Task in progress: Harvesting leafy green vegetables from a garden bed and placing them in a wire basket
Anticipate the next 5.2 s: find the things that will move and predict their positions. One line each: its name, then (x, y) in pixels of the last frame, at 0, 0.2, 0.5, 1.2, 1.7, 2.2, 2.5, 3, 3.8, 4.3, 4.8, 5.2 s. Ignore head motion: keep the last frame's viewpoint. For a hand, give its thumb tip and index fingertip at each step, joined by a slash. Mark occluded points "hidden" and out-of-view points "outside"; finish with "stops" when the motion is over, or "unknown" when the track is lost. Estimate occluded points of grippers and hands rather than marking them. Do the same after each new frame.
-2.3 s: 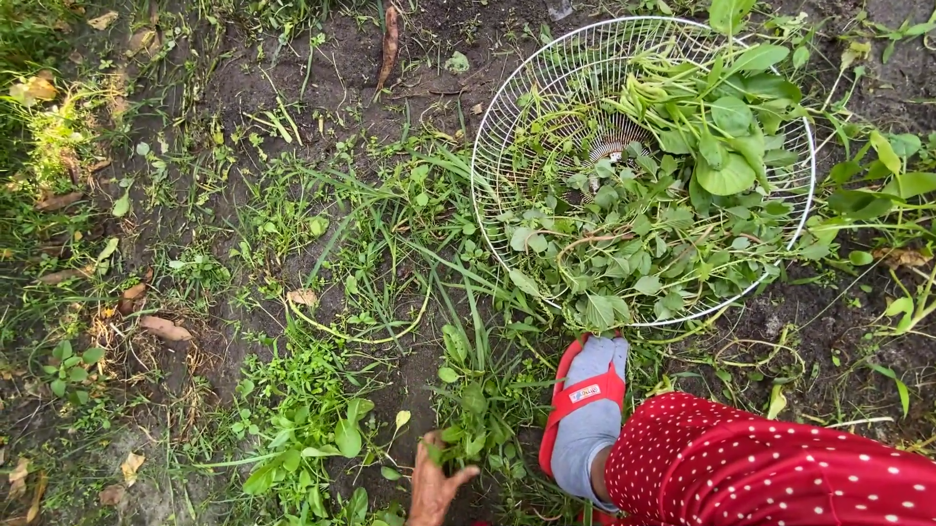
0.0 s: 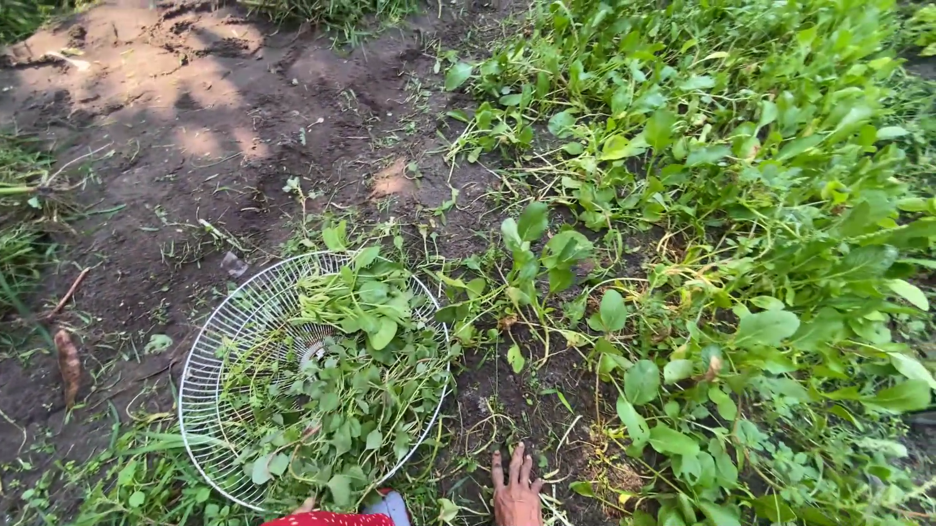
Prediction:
leafy green plant with a thick pale stem: (519, 251) (519, 251) (519, 251) (519, 251) (521, 253) (549, 257) (590, 383) (578, 490) (624, 475) (440, 315) (448, 370) (530, 279)
right hand: (504, 492)/(498, 455) (507, 502)/(497, 446) (488, 484)/(492, 432) (540, 338)/(541, 331) (536, 349)/(533, 343) (601, 323)/(601, 320) (587, 439)/(584, 437) (645, 455)/(636, 451) (655, 423)/(644, 403) (565, 391)/(551, 390) (568, 380)/(560, 393) (511, 331)/(512, 319)

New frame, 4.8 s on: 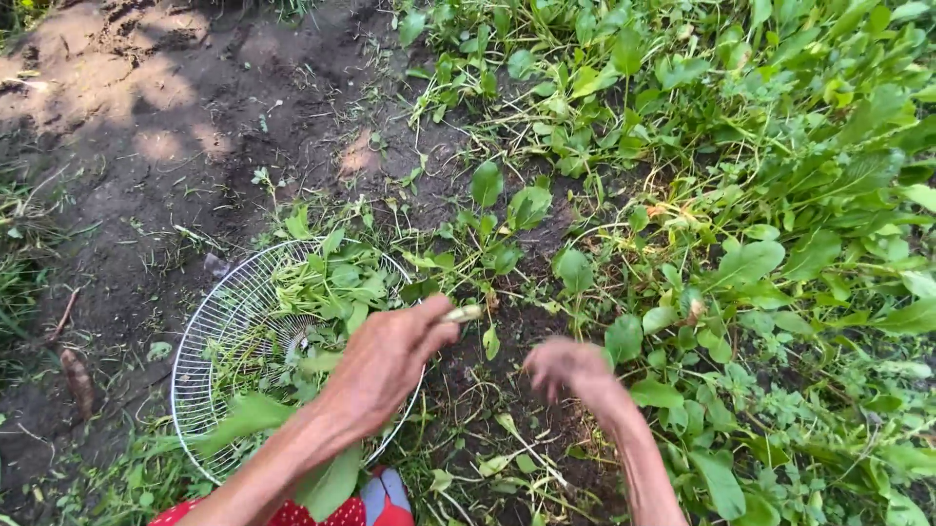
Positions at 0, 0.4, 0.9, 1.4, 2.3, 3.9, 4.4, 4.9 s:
leafy green plant with a thick pale stem: (310, 427) (400, 348) (416, 312) (445, 327) (421, 333) (420, 367) (352, 336) (395, 333)
leafy green plant with long branching stalks: (497, 226) (497, 226) (497, 226) (497, 226) (497, 226) (497, 226) (501, 170) (563, 180)
withered brown leaf: (491, 300) (511, 312) (528, 323) (536, 446) stops
left hand: (449, 330)/(447, 346) (419, 288)/(428, 306) (415, 294)/(416, 301) (432, 308)/(432, 313) (407, 320)/(414, 309) (454, 295)/(463, 314) (375, 356)/(383, 349) unknown
right hand: (544, 362)/(533, 378) (498, 307)/(498, 294) (533, 313)/(532, 306) (524, 351)/(514, 348) (493, 291)/(496, 297) (526, 349)/(513, 339) (495, 253)/(486, 256) (513, 241)/(509, 240)

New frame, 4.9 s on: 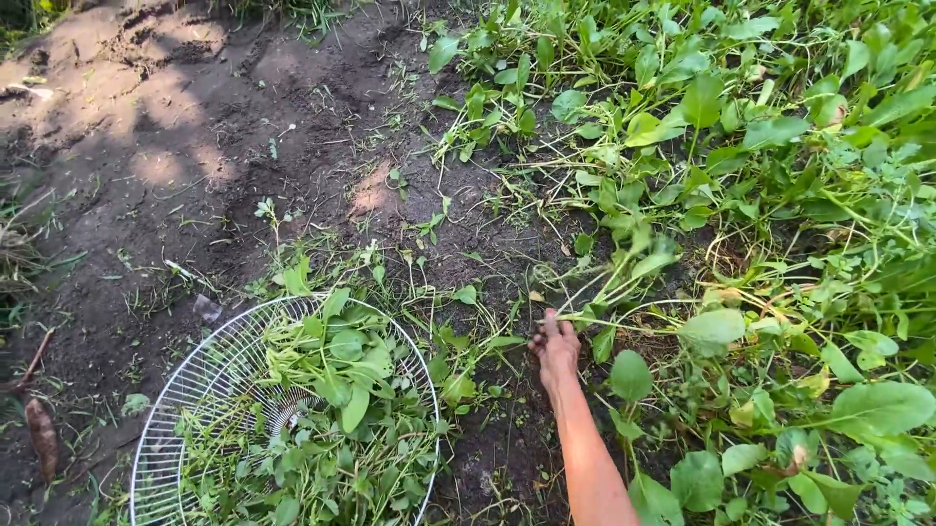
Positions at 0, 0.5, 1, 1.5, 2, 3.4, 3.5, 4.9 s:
leafy green plant with a thick pale stem: outside outside outside outside outside outside outside (341, 349)
leafy green plant with long branching stalks: (632, 278) (650, 241) (593, 463) outside hidden hidden hidden (330, 374)
right hand: (551, 320)/(546, 317) (590, 325)/(576, 327) outside outside outside outside outside unknown

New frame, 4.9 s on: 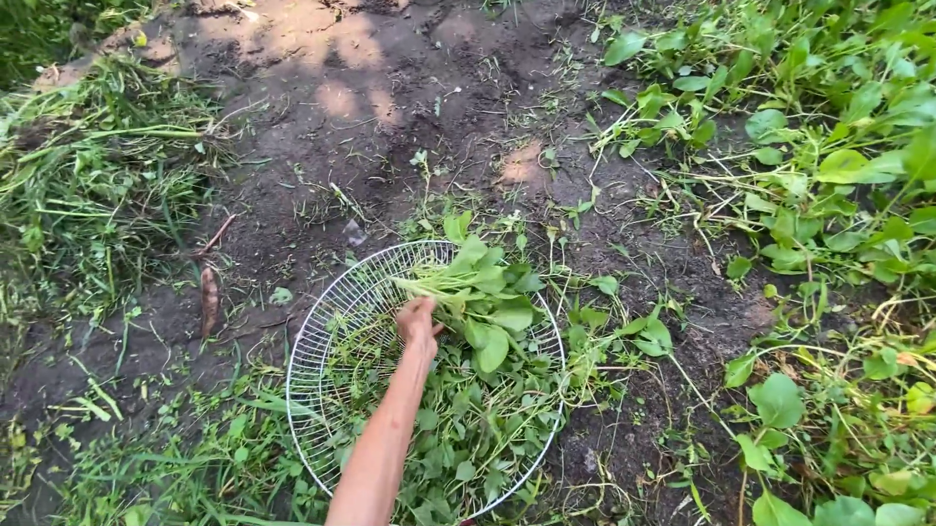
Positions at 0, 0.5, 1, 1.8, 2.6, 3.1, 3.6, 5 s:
leafy green plant with long branching stalks: (483, 314) (485, 320) (479, 321) (459, 327) (463, 333) (460, 311) (470, 324) (466, 325)
left hand: (434, 304)/(426, 300) (436, 316)/(440, 305) (420, 291)/(418, 292) (409, 300)/(401, 288) (413, 316)/(413, 314) (407, 301)/(409, 297) (402, 307)/(410, 295) (393, 314)/(412, 294)

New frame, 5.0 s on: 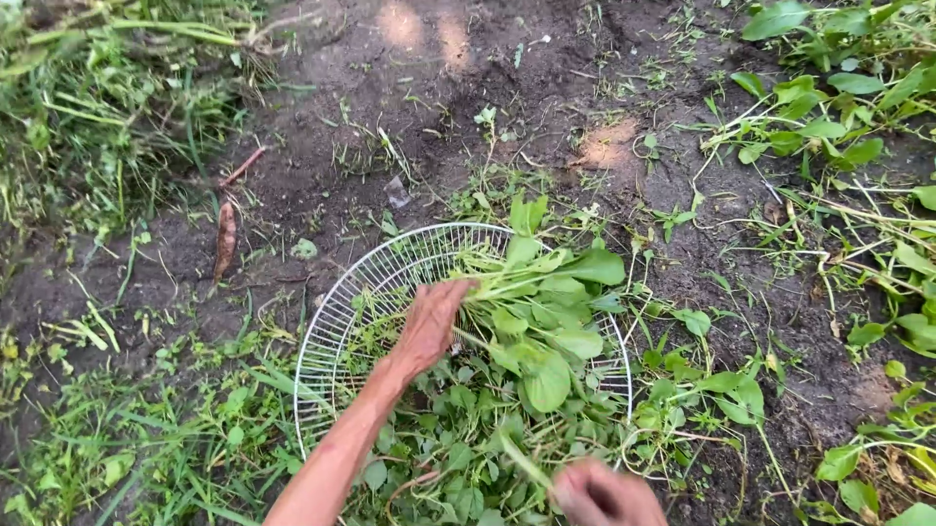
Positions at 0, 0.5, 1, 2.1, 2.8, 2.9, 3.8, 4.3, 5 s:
leafy green plant with a thick pale stem: (529, 300) (534, 298) (554, 325) stops
leafy green plant with long branching stalks: (529, 333) (529, 326) (550, 357) stops
left hand: (446, 306)/(473, 287) (481, 315)/(477, 289) (625, 408)/(646, 371) outside outside outside outside outside outside

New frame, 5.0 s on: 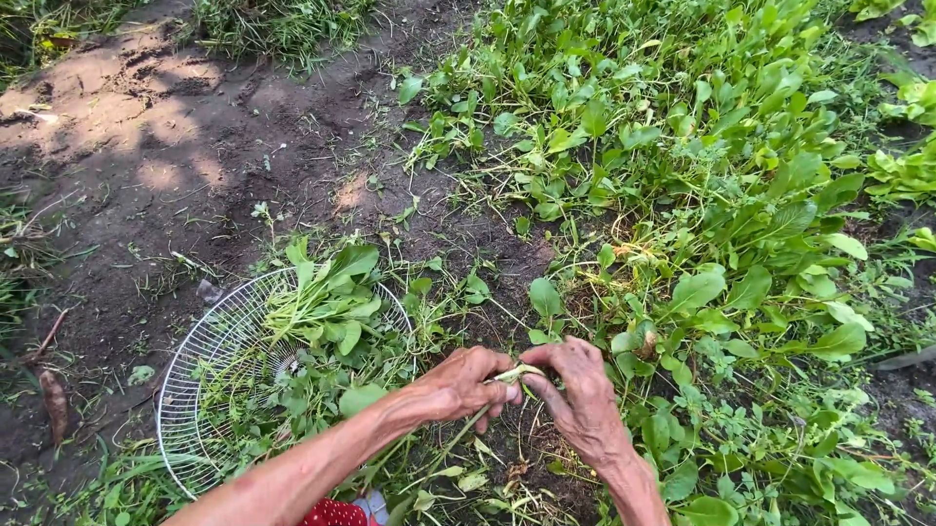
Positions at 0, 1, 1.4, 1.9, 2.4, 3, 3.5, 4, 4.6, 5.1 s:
leafy green plant with broad oval leaves: (439, 416) (415, 372) (409, 340) (377, 325) (362, 324) (382, 332) (380, 351) (377, 369) (469, 319) (465, 321)
small green plant with round leaves: (544, 314) (544, 314) (544, 314) (553, 324) (581, 315) (534, 236) (510, 334) (483, 374) (492, 372) (483, 371)
left hand: (512, 392)/(516, 399) (494, 445)/(461, 440) (485, 371)/(478, 383) (495, 411)/(467, 404) (497, 416)/(459, 408) (501, 370)/(482, 374) (488, 309)/(488, 325) (503, 332)/(483, 349) (506, 340)/(498, 336) (500, 338)/(494, 333)
right hand: (523, 379)/(527, 355) (507, 438)/(502, 437) (549, 416)/(546, 413) (573, 342)/(560, 352) (561, 353)/(566, 353) (620, 280)/(615, 281) (572, 310)/(562, 298) (527, 343)/(532, 342) (518, 362)/(514, 358) (566, 371)/(547, 366)

